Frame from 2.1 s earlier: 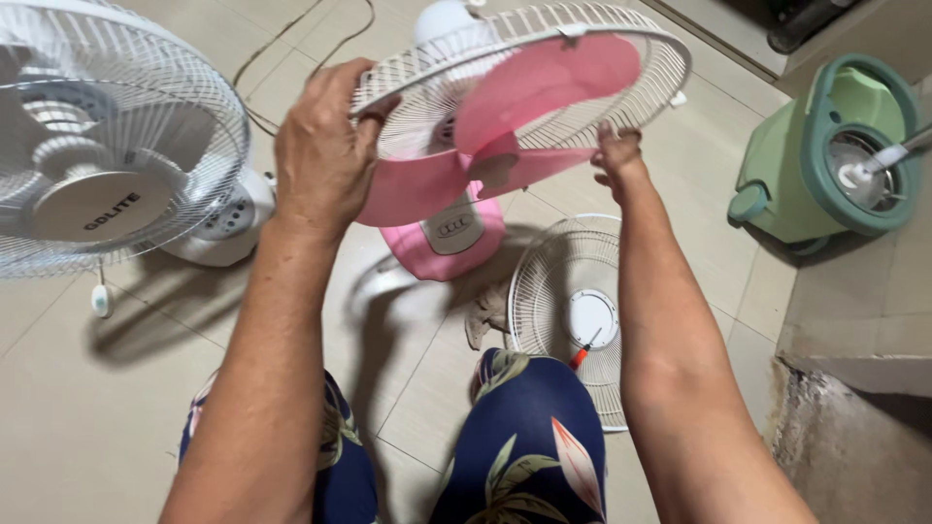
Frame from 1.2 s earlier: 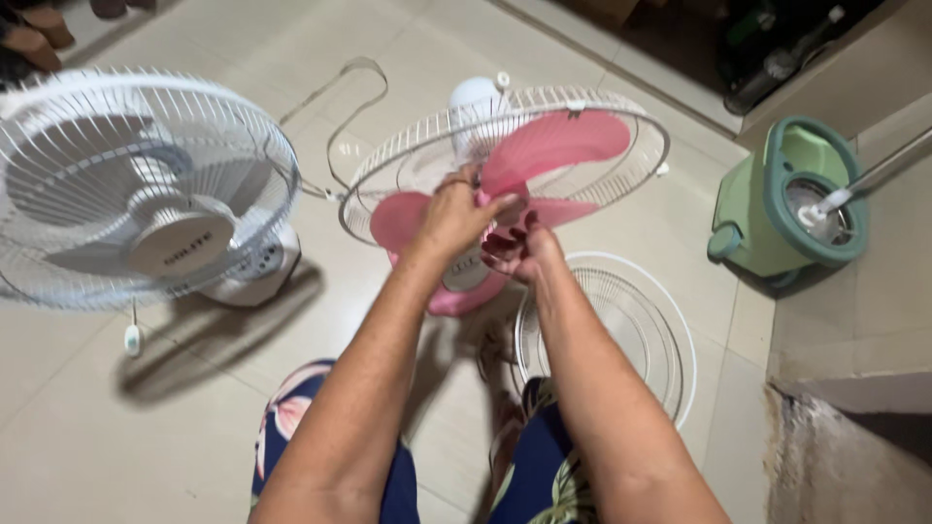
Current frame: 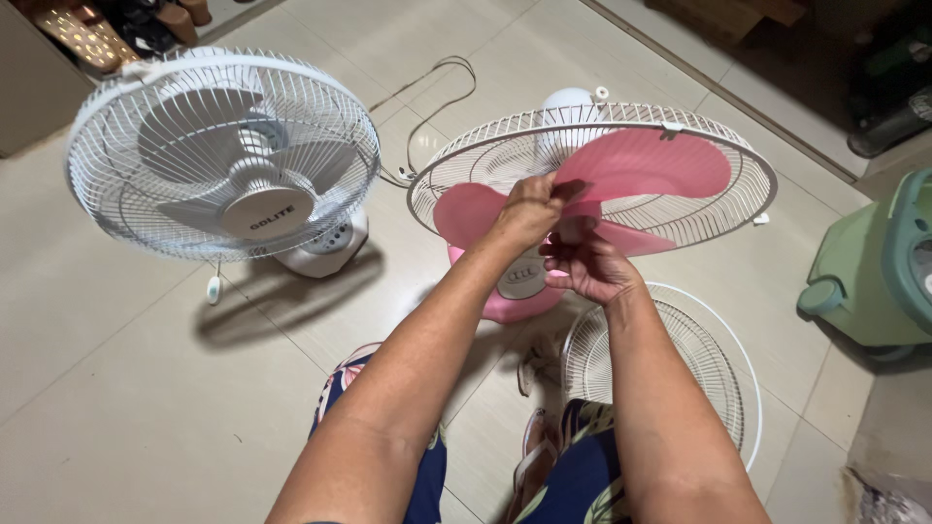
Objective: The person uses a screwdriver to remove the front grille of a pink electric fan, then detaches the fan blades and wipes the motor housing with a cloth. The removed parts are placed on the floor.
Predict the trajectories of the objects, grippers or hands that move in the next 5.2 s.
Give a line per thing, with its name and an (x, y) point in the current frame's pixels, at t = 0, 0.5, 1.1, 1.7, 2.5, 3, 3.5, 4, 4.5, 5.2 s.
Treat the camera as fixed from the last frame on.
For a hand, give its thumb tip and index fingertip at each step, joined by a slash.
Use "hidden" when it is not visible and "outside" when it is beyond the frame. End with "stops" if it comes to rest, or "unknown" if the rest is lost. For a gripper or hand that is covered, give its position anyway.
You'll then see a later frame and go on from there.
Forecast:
left hand: (563, 193)/(567, 184) (557, 190)/(543, 182) (559, 200)/(557, 189) (554, 200)/(563, 191) (552, 193)/(562, 184) (550, 188)/(538, 190) (555, 201)/(542, 187) (567, 203)/(569, 192) (560, 211)/(559, 197) (553, 208)/(548, 190)
right hand: (577, 226)/(551, 234) (569, 224)/(557, 249) (552, 240)/(566, 255) (561, 233)/(567, 238) (571, 230)/(548, 237) (554, 228)/(557, 248) (567, 230)/(574, 246) (584, 229)/(574, 240) (600, 227)/(567, 230) (564, 238)/(596, 239)

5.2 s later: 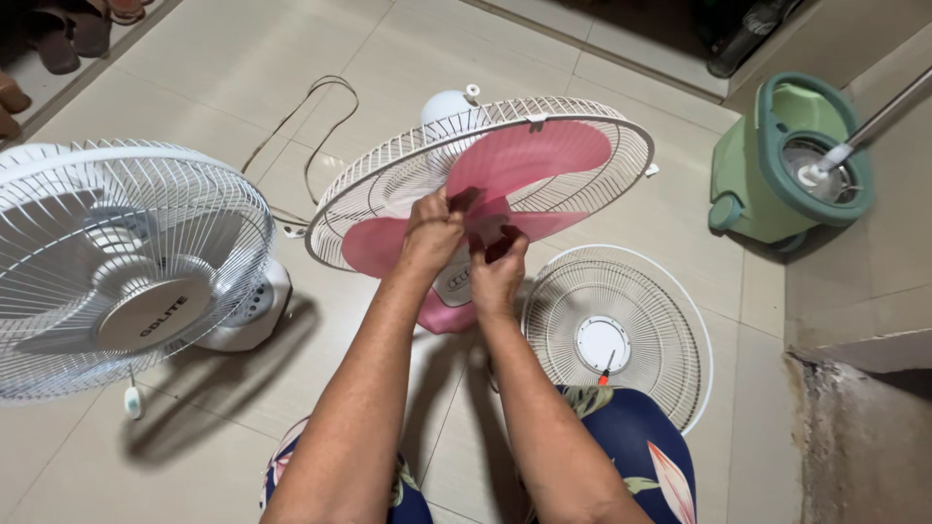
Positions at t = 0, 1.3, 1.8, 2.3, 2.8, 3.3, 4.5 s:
round fan blade cap: (489, 231) (478, 234) (474, 231) (477, 232) (478, 225) (476, 231) (503, 272)
right hand: (474, 237)/(505, 228) (489, 246)/(466, 259) (484, 235)/(465, 245) (477, 236)/(480, 239) (466, 232)/(492, 226) (470, 229)/(481, 233) (525, 260)/(517, 255)

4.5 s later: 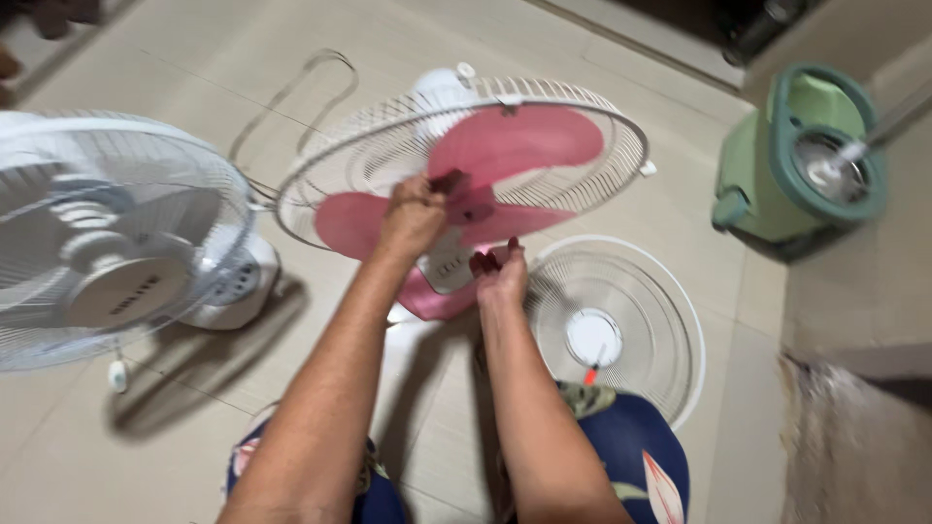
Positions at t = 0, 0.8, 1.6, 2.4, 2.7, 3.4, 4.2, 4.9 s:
round fan blade cap: (497, 259) (558, 297) hidden hidden hidden hidden hidden hidden
left hand: (437, 194)/(432, 184) (427, 189)/(435, 179) (468, 225)/(446, 198) (460, 223)/(440, 197) (463, 228)/(438, 185) (463, 224)/(438, 190) (462, 219)/(436, 197) (451, 236)/(426, 169)
right hand: (520, 248)/(512, 242) (518, 211)/(550, 208) (475, 217)/(493, 195) (462, 224)/(477, 197) (457, 222)/(472, 187) (459, 220)/(476, 192) (459, 223)/(475, 190) (465, 223)/(479, 193)

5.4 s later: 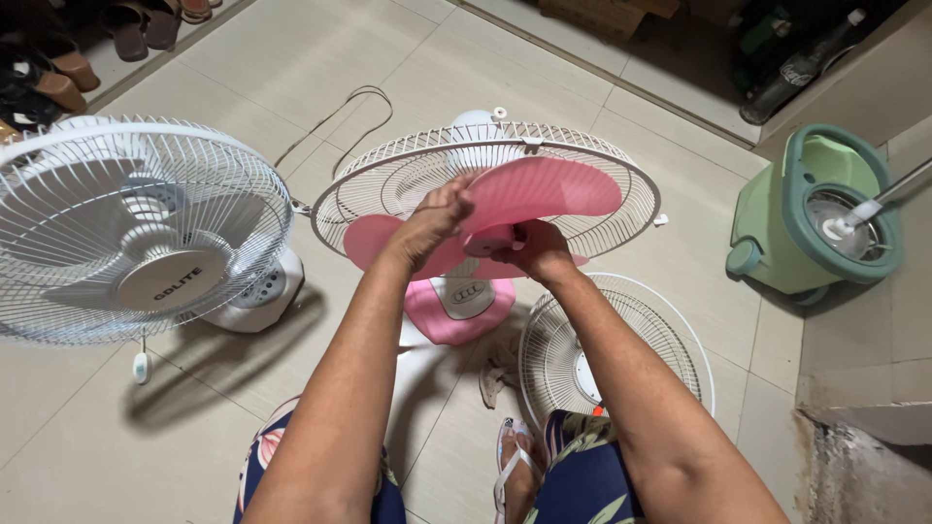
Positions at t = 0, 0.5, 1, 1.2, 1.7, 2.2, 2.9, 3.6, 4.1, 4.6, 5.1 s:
pink three-blade fan propeller: (489, 240) (498, 239) (504, 238) (509, 235) (529, 300) (617, 378) (563, 363) stops
left hand: (473, 197)/(475, 171) (451, 210)/(457, 202) (472, 213)/(467, 217) (473, 215)/(465, 222) (485, 208)/(471, 221) (476, 234)/(467, 232) (463, 221)/(456, 207) (482, 200)/(488, 175) (401, 174)/(395, 144) (395, 167)/(400, 143) (402, 165)/(406, 142)
right hand: (494, 261)/(504, 238) (500, 259)/(506, 234) (498, 256)/(508, 236) (500, 257)/(507, 234) (535, 316)/(527, 292) (640, 386)/(649, 378) (535, 230)/(526, 241) (502, 201)/(484, 214) (492, 200)/(474, 208) (490, 199)/(482, 211) (471, 211)/(498, 209)

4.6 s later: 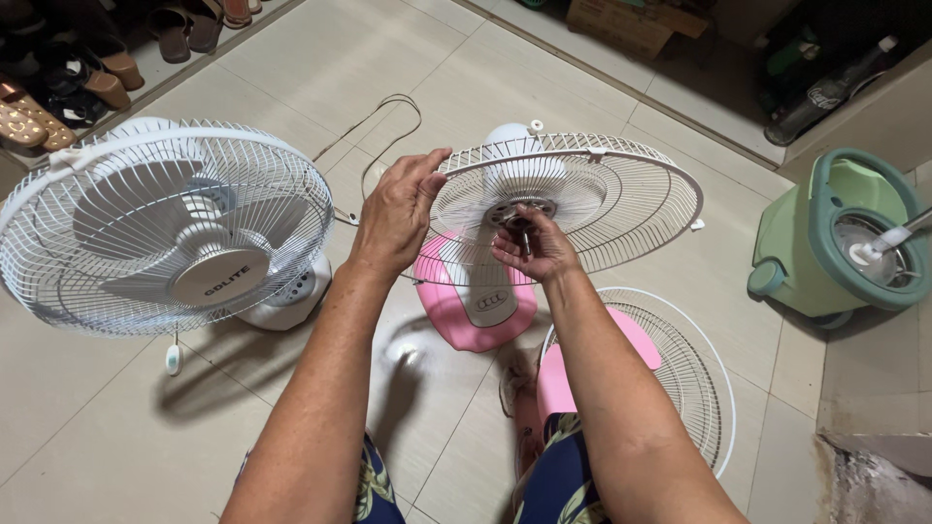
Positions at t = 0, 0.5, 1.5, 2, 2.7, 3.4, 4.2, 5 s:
right hand: (521, 207)/(511, 219) (502, 218)/(527, 218) (531, 205)/(509, 220) (527, 212)/(517, 216) (525, 210)/(525, 219) (521, 210)/(529, 213) (552, 207)/(526, 217) (504, 221)/(540, 216)

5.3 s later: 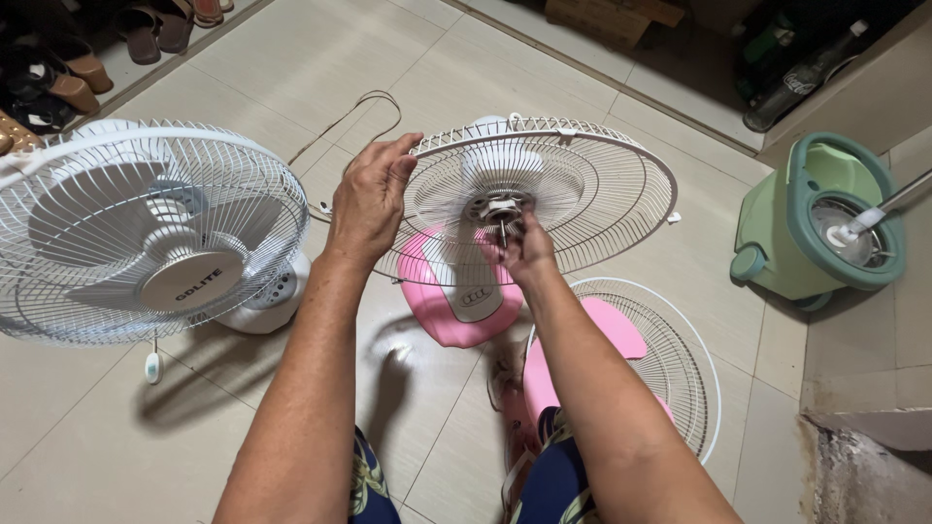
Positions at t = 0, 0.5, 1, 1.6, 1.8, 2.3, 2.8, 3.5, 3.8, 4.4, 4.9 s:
white rear fan grille with clips: (505, 202) (505, 202) (504, 203) (504, 204) (502, 205) (501, 207) (506, 209) (507, 212) (509, 215) (509, 213) (507, 235)
white plastic grille lock nut: (502, 210) (497, 211) (501, 211) (501, 210) (501, 210) (498, 212) (499, 234) (504, 241) (496, 269) (551, 336) (592, 385)
left hand: (416, 154)/(419, 139) (416, 154)/(419, 138) (417, 154)/(420, 138) (417, 155)/(420, 138) (417, 155)/(420, 139) (418, 156)/(421, 140) (433, 170)/(419, 143) (429, 169)/(418, 146) (432, 171)/(420, 148) (421, 183)/(421, 159) (427, 191)/(432, 177)
right hand: (527, 204)/(507, 213) (509, 203)/(500, 204) (529, 196)/(532, 210) (510, 203)/(511, 208) (496, 206)/(521, 203) (505, 204)/(499, 211) (539, 260)/(535, 262) (522, 258)/(513, 250) (512, 283)/(504, 271) (573, 339)/(572, 325) (609, 264)/(604, 270)

